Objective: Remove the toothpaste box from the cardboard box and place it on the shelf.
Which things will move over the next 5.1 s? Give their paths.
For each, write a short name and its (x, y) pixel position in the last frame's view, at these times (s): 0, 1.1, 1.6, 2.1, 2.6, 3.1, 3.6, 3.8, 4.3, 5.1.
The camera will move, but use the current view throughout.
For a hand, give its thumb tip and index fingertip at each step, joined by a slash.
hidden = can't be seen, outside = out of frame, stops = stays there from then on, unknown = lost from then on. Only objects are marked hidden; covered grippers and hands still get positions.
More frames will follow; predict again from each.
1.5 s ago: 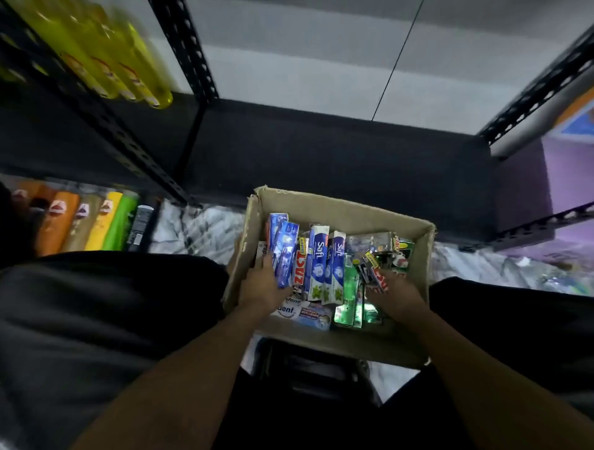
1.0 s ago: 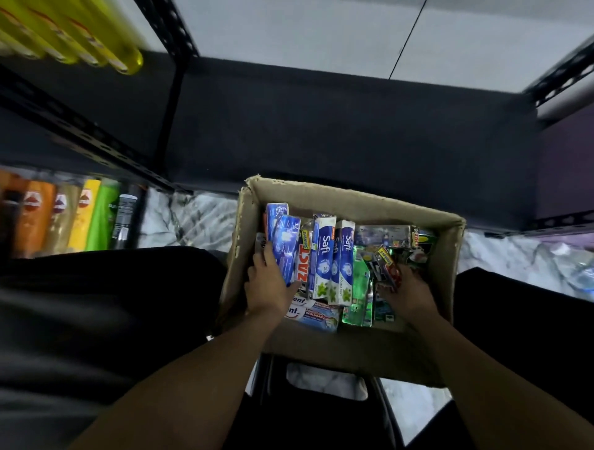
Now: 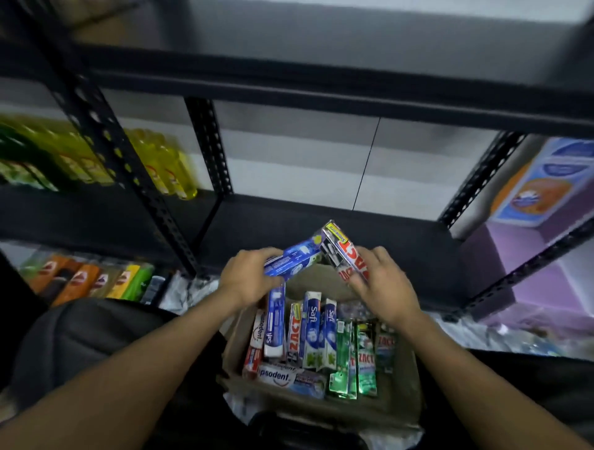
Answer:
blue Safi toothpaste box: (293, 258) (339, 18) (312, 27) (311, 6) outside outside stops
black and red Zact toothpaste box: (344, 251) (451, 8) (459, 5) outside outside (465, 2) stops
left hand: (282, 280)/(284, 253) (321, 16)/outside (288, 57)/(294, 6) (289, 23)/outside (293, 17)/outside (331, 16)/outside (349, 182)/(343, 146) (326, 258)/(324, 229) (308, 344)/(301, 328) (333, 355)/(322, 345)
right hand: (351, 271)/(356, 247) (463, 14)/(472, 20) (477, 39)/outside (475, 22)/outside (481, 23)/outside (460, 22)/outside (372, 204)/(376, 170) (356, 269)/(358, 238) (352, 350)/(352, 330) (343, 371)/(345, 353)

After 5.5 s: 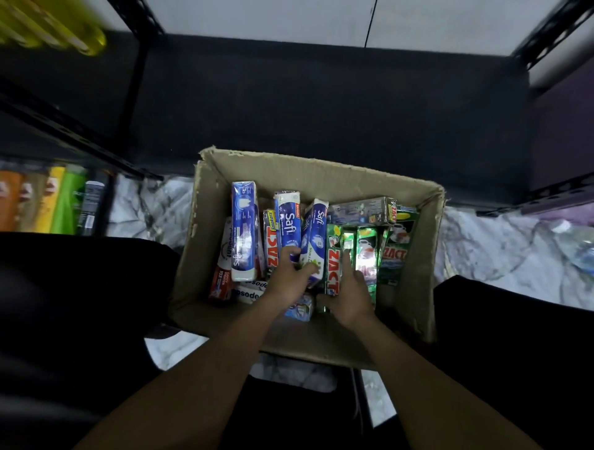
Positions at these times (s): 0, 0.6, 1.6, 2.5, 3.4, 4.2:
blue Safi toothpaste box: (315, 243) (288, 240) hidden hidden hidden hidden
left hand: (315, 266)/(305, 252) (261, 230)/(269, 225) unknown
right hand: (319, 297)/(346, 249) (351, 276)/(350, 273) unknown

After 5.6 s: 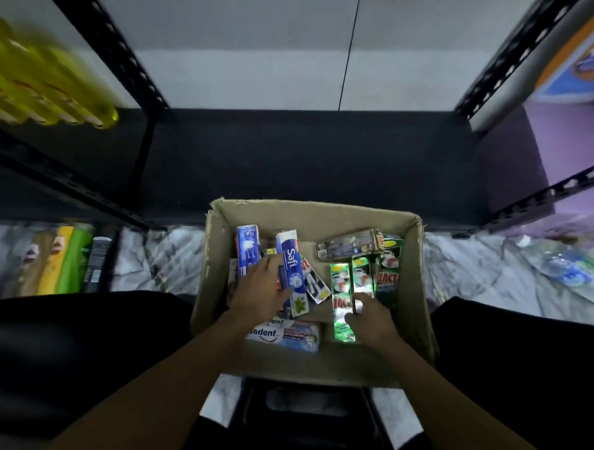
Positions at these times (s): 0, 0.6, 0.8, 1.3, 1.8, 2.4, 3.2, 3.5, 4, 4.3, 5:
blue Safi toothpaste box: (292, 273) (296, 273) (295, 274) (301, 276) (294, 275) (359, 189) hidden hidden hidden hidden hidden
green Zact toothpaste box: (363, 286) (362, 298) (359, 302) (355, 298) (354, 294) (544, 192) hidden hidden hidden hidden hidden
left hand: (292, 287)/(281, 253) (294, 255)/(286, 233) (294, 256)/(286, 233) (305, 262)/(308, 235) (291, 273)/(292, 255) (370, 161)/(373, 84) unknown
right hand: (345, 318)/(351, 298) (358, 327)/(362, 314) (348, 334)/(358, 320) (344, 320)/(365, 306) (363, 302)/(361, 296) outside unknown

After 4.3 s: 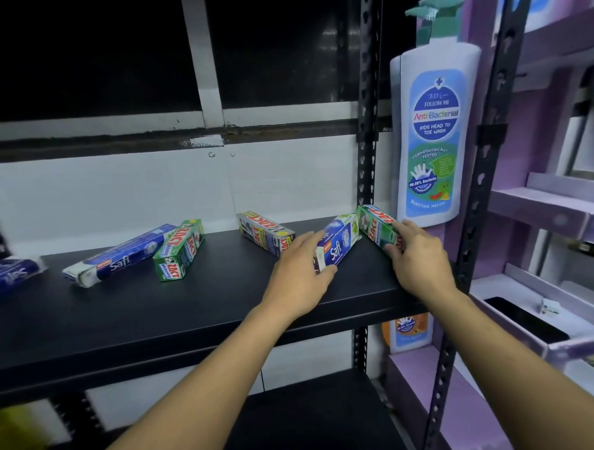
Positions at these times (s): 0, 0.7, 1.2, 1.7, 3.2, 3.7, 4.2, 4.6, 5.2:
blue Safi toothpaste box: (337, 240) (327, 251) (325, 257) stops
green Zact toothpaste box: (381, 228) (391, 236) (386, 235) (390, 239) stops
left hand: (334, 264)/(321, 229) (343, 268)/(318, 264) (334, 290)/(307, 259) (211, 404)/(207, 347) outside outside outside outside outside
right hand: (389, 243)/(395, 222) (397, 269)/(402, 234) (383, 275)/(388, 233) (244, 392)/(247, 350) outside outside outside outside outside

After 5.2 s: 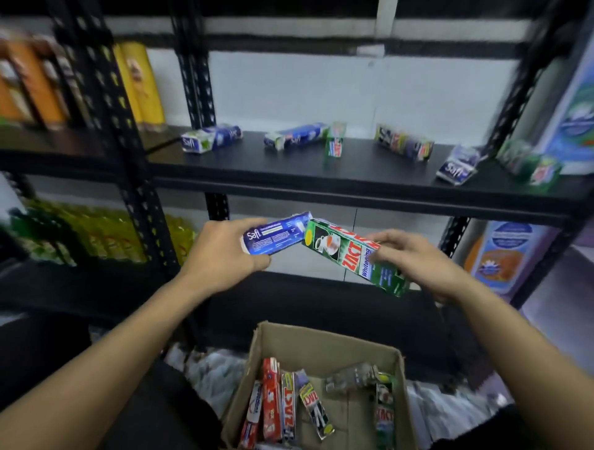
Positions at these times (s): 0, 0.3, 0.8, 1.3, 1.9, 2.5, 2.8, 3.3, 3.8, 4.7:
blue Safi toothpaste box: (277, 235) (264, 157) (310, 141) (354, 137) (376, 150) (377, 152) (377, 154) (376, 148) (372, 154) (372, 154)
green Zact toothpaste box: (356, 256) (382, 173) (396, 158) (425, 117) (457, 119) (440, 135) (438, 133) (446, 132) stops
left hand: (268, 260)/(266, 222) (257, 189)/(250, 145) (300, 162)/(296, 135) (347, 154)/(341, 146) (382, 138)/(372, 136) (381, 150)/(375, 141) (380, 150)/(375, 142) (376, 137)/(369, 133) (319, 227)/(317, 211) (281, 429)/(278, 416)
right hand: (370, 258)/(362, 246) (402, 170)/(394, 155) (386, 164)/(402, 148) (433, 124)/(444, 109) (460, 121)/(474, 105) (465, 128)/(460, 128) (452, 130)/(450, 130) (407, 141)/(403, 131) (337, 233)/(334, 216) (330, 435)/(327, 420)

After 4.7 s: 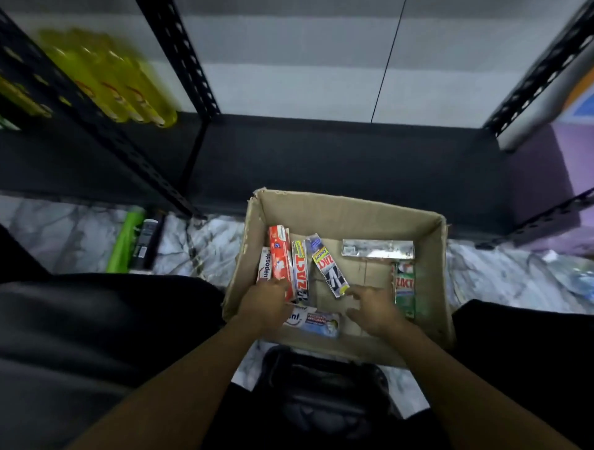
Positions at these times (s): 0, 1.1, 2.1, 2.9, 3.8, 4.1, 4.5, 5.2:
red and white toothpaste box: (280, 260) (284, 251) (292, 253) outside outside outside stops
white and blue Pepsodent toothpaste box: (309, 320) (334, 308) (358, 259) hidden hidden hidden outside outside
left hand: (292, 307)/(288, 292) (301, 285)/(276, 261) (292, 257)/(288, 242) outside outside outside outside outside
right hand: (347, 313)/(344, 295) (362, 310)/(353, 299) (372, 265)/(365, 251) outside unknown

